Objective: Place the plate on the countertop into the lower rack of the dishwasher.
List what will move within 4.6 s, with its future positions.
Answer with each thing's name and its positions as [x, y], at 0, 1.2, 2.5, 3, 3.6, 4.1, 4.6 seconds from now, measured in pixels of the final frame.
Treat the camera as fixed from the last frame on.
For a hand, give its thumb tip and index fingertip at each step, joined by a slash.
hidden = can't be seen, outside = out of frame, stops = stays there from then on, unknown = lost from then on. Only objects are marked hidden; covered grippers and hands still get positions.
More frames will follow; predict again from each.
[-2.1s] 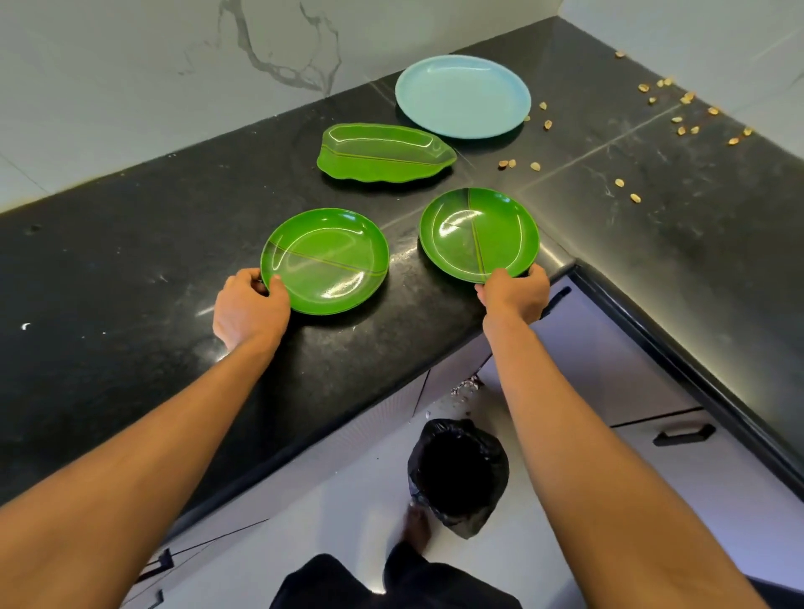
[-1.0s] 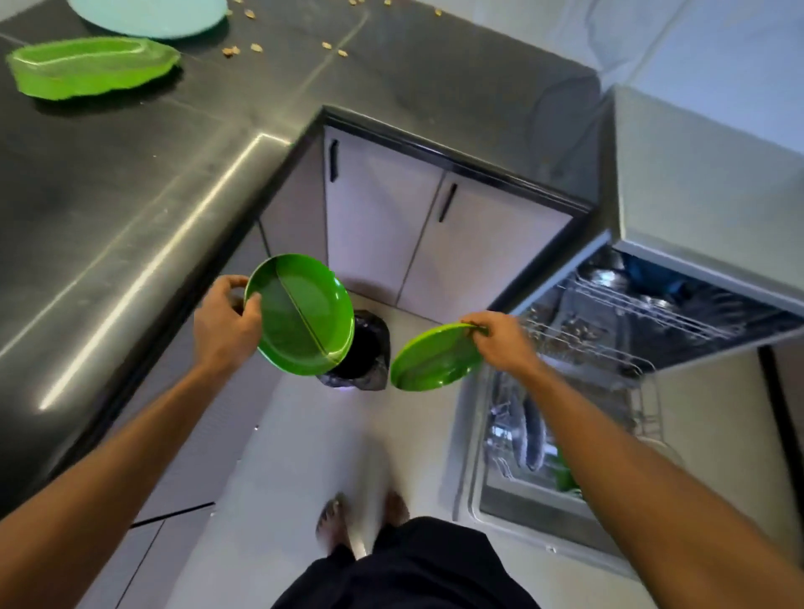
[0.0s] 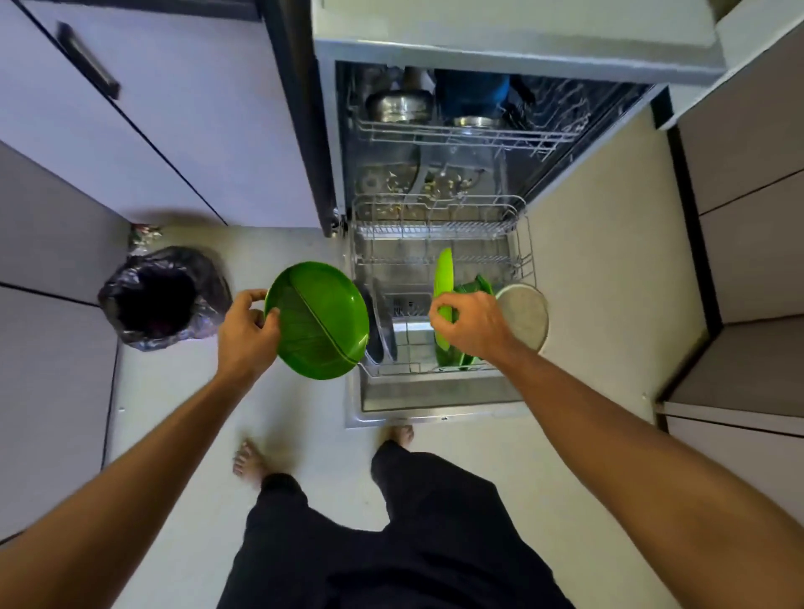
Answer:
round green plate: [443, 296] [405, 318] [407, 316] [418, 327] stops
round green plate: [317, 320] [349, 312] [353, 333] [349, 330] [350, 328] stops
left hand: [274, 310]/[269, 298] [317, 303]/[321, 293] [320, 326]/[326, 316] [317, 324]/[324, 313] [319, 323]/[326, 312] [320, 321]/[327, 309] [325, 319]/[333, 309]
right hand: [433, 312]/[432, 313] [403, 335]/[407, 333] [407, 331]/[410, 329] [415, 340]/[418, 338] [411, 333]/[413, 329] [419, 338]/[423, 333] [415, 335]/[420, 332]

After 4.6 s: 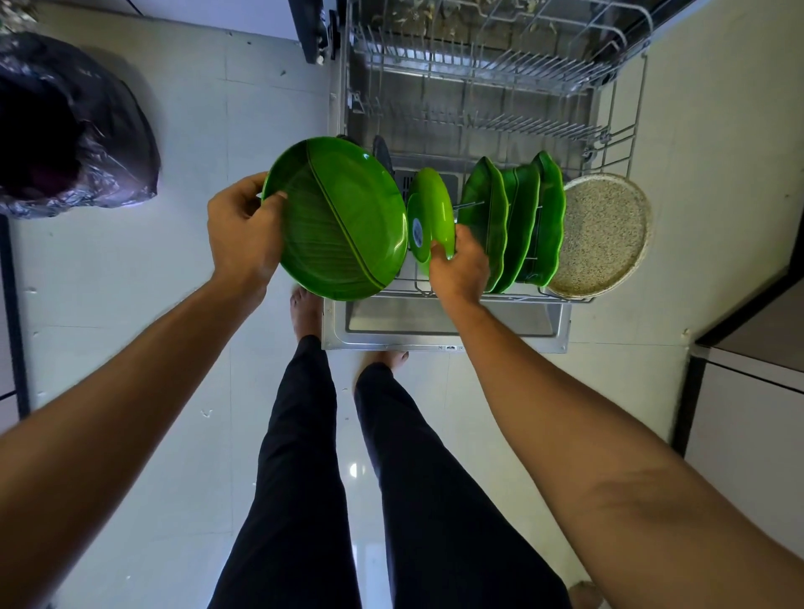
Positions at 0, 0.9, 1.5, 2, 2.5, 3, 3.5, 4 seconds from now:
round green plate: [334, 219] [365, 211] [459, 145] outside [374, 3] [386, 26] [397, 37] [402, 33]
left hand: [277, 200]/[292, 180] [308, 185]/[329, 164] [405, 100]/[419, 85] outside outside [391, 25]/outside [417, 44]/[396, 3] [422, 35]/[398, 13]
right hand: [435, 241]/[442, 236] [455, 202]/[458, 209] [513, 156]/[508, 157] [417, 119]/[409, 117] [328, 89]/[339, 98] [317, 93]/[331, 98] [320, 99]/[333, 101] [327, 102]/[336, 105]

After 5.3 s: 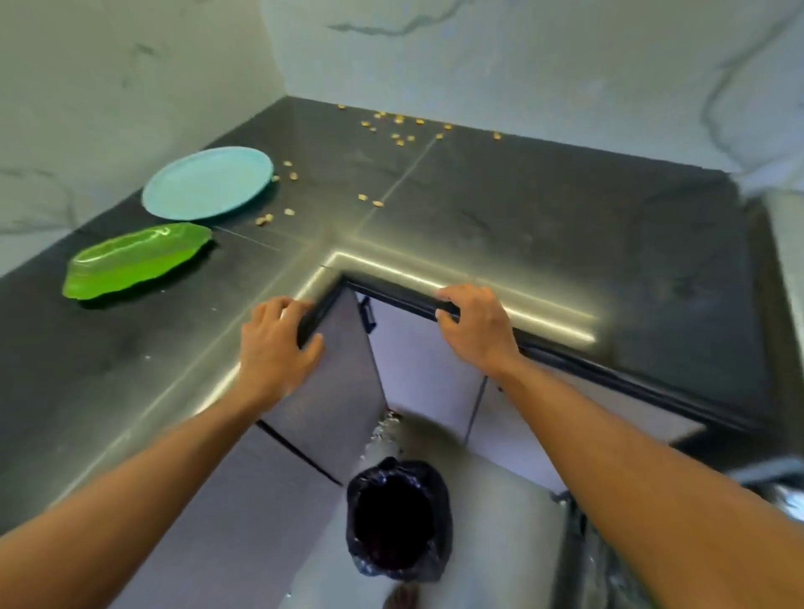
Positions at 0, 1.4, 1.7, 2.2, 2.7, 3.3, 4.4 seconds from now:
green leaf-shaped plate: [136, 260] [136, 260] [139, 260] [140, 273] [145, 271] [119, 312] outside
light blue plate: [207, 183] [207, 183] [207, 178] [204, 184] [209, 191] [262, 221] outside
left hand: [318, 337]/[307, 307] [182, 261]/[164, 258] [139, 268]/[81, 290] [106, 289]/[48, 304] [101, 292]/[48, 295] [69, 343]/[57, 331] outside
right hand: [443, 314]/[438, 299] [219, 190]/[238, 183] [226, 188]/[242, 177] [231, 189]/[247, 175] [260, 186]/[259, 162] [317, 247]/[344, 222] outside

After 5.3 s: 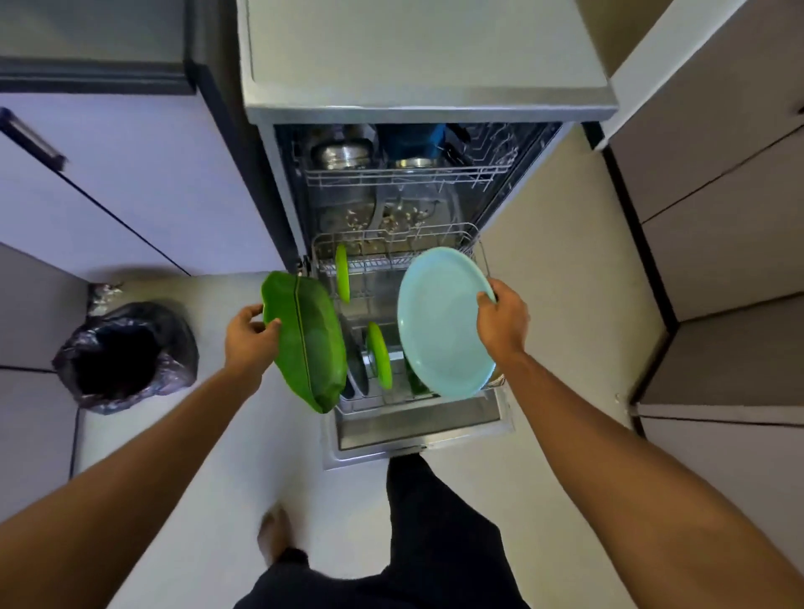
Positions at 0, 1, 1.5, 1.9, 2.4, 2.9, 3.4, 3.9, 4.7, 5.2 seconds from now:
green leaf-shaped plate: [305, 339] [411, 263] [413, 264] [405, 269] [406, 267] [404, 270] [393, 282] [416, 279] [391, 244] [379, 258]
light blue plate: [447, 323] [486, 245] [474, 249] [478, 244] [457, 249] [449, 253] stops
left hand: [276, 321]/[268, 307] [400, 246]/[396, 234] [403, 246]/[402, 236] [395, 251]/[391, 243] [397, 248]/[390, 237] [395, 253]/[391, 243] [373, 276]/[374, 265] [371, 295]/[372, 287] [330, 302]/[323, 287] [325, 314]/[314, 297]
right hand: [483, 298]/[476, 290] [506, 232]/[503, 219] [487, 245]/[489, 225] [491, 239]/[495, 221] [472, 245]/[472, 223] [459, 253]/[464, 229] [435, 272]/[440, 261] [435, 272]/[436, 276] [414, 238]/[413, 238] [392, 245]/[386, 250]

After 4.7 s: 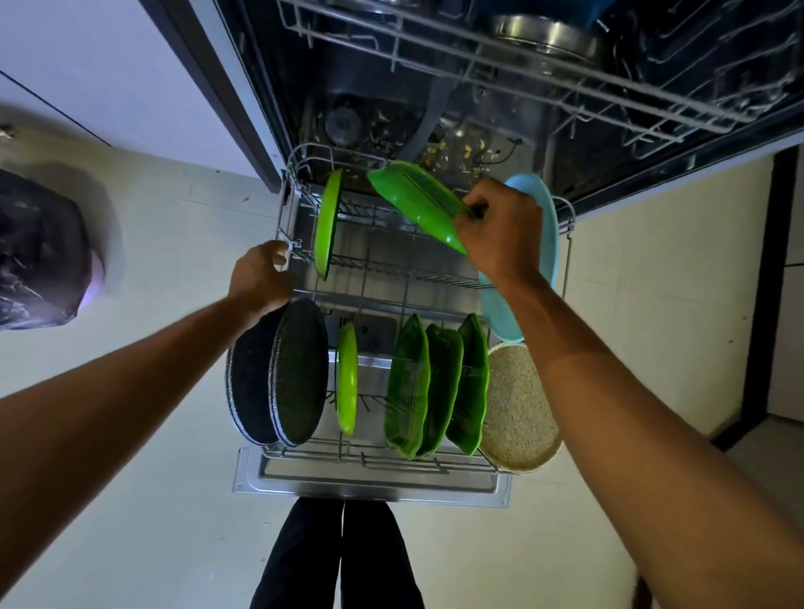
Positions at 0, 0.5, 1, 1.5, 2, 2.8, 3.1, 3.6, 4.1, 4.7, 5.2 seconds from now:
round green plate: [347, 378] [347, 378] [347, 378] [347, 378] [347, 378] [347, 378] [347, 378] [347, 378] [345, 367] [358, 265] [370, 194]
round green plate: [328, 224] [328, 224] [328, 224] [328, 224] [328, 224] [328, 224] [328, 224] [328, 224] [329, 223] [341, 138] [350, 70]
green leaf-shaped plate: [423, 205] [394, 223] [368, 214] [377, 233] [379, 240] [376, 240] [376, 240] [376, 240] [378, 236] [390, 155] [397, 89]
light blue plate: [521, 257] [521, 257] [521, 257] [521, 257] [521, 257] [521, 257] [521, 257] [521, 257] [518, 268] [525, 185] [533, 117]
wire dishwasher rack: [404, 308] [404, 308] [404, 308] [404, 308] [404, 308] [404, 308] [404, 308] [404, 308] [414, 304] [429, 217] [436, 153]
left hand: [286, 278]/[285, 243] [279, 290]/[272, 251] [266, 295]/[281, 259] [273, 290]/[276, 253] [276, 286]/[273, 251] [319, 298]/[335, 290] [362, 412]/[375, 405] [377, 527]/[391, 471] [404, 506]/[391, 458] [405, 399]/[410, 349] [410, 317]/[423, 267]
right hand: [470, 212]/[468, 210] [423, 211]/[410, 218] [361, 202]/[370, 227] [388, 241]/[381, 256] [388, 236]/[376, 247] [395, 292]/[400, 287] [433, 379]/[417, 363] [410, 521]/[419, 471] [391, 517]/[419, 461] [414, 404]/[438, 353] [426, 329]/[446, 278]

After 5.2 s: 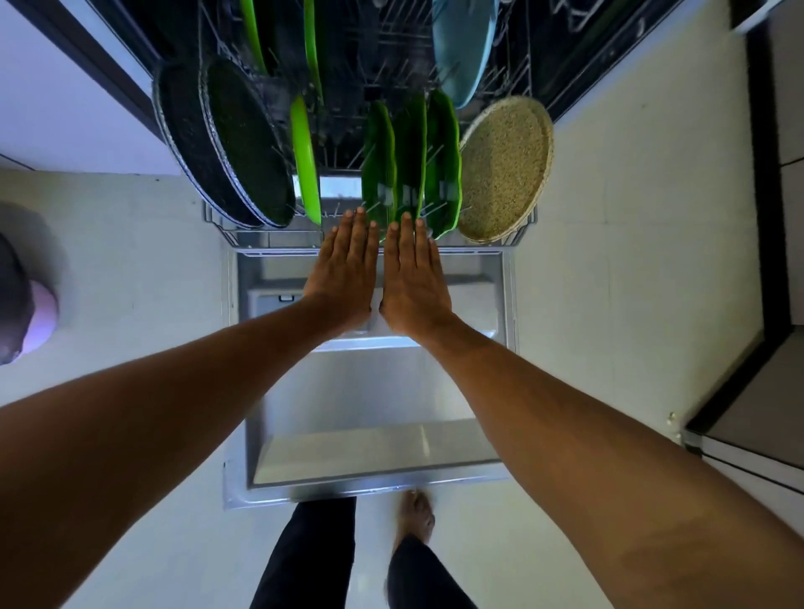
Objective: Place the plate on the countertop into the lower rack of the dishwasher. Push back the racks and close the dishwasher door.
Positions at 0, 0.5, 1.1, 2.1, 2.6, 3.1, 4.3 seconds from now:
round green plate: [305, 159] [302, 110] [298, 48] [301, 66] [301, 66] hidden hidden
round green plate: [256, 28] outside hidden hidden hidden hidden hidden
green leaf-shaped plate: [313, 40] outside hidden hidden hidden hidden hidden
light blue plate: [464, 38] outside hidden hidden hidden hidden hidden
wire dishwasher rack: [371, 103] [366, 59] [361, 32] [367, 68] [367, 68] hidden hidden
steel dishwasher door: [373, 333] [373, 333] [373, 333] [373, 333] [373, 333] [373, 333] [372, 355]
left hand: [367, 278]/[368, 218] [361, 225]/[366, 154] [365, 169]/[363, 80] [343, 246]/[345, 225] [311, 474]/[315, 446] [313, 538]/[315, 486] [310, 479]/[325, 467]
right hand: [389, 288]/[398, 227] [381, 235]/[396, 162] [372, 177]/[393, 88] [407, 221]/[393, 196] [413, 407]/[409, 390] [399, 525]/[399, 479] [394, 464]/[383, 461]

